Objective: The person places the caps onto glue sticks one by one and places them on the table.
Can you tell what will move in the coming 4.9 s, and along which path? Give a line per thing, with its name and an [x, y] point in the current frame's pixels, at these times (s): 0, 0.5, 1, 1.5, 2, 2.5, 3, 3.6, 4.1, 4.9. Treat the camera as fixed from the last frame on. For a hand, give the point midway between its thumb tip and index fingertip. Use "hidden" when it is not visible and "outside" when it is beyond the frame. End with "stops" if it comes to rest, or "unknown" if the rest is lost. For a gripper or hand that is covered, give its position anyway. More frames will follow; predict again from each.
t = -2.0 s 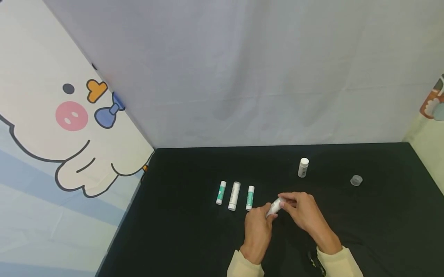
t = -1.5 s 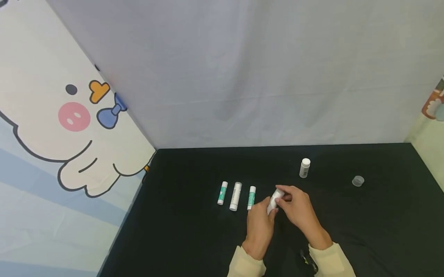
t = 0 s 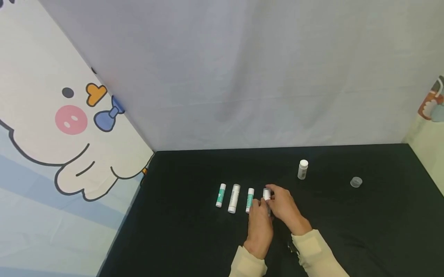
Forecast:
white glue stick: [302, 169] [302, 169] [302, 169] [302, 169] [302, 169] [302, 169] [303, 170] [304, 173] [301, 179] [295, 188]
clear plastic cap: [356, 182] [356, 182] [356, 182] [356, 182] [356, 182] [357, 182] [357, 182] [355, 185] [343, 185] [329, 183]
left hand: [262, 204] [276, 193] [288, 185] [291, 178] [294, 173] [296, 168] [297, 166] [299, 170] [296, 178] [290, 187]
right hand: [263, 190] [287, 186] [320, 185] [348, 184] [354, 181] [350, 180] [348, 178] [344, 182] [335, 180] [322, 178]

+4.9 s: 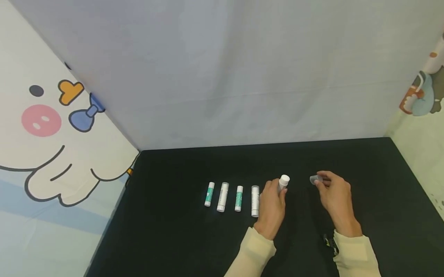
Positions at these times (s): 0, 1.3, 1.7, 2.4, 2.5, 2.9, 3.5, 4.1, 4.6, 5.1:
white glue stick: [282, 185] [277, 195] [276, 198] [275, 201] [275, 202] [274, 203] [274, 206] [271, 209] [263, 211] [254, 213]
clear plastic cap: [315, 179] [295, 184] [292, 185] [284, 190] [283, 191] [281, 193] [279, 199] [274, 202] [268, 204] [259, 204]
left hand: [277, 184] [273, 196] [272, 199] [271, 201] [270, 202] [270, 203] [270, 207] [267, 210] [259, 209] [251, 210]
right hand: [309, 174] [290, 180] [288, 182] [279, 186] [278, 187] [275, 188] [272, 194] [267, 196] [261, 199] [253, 200]

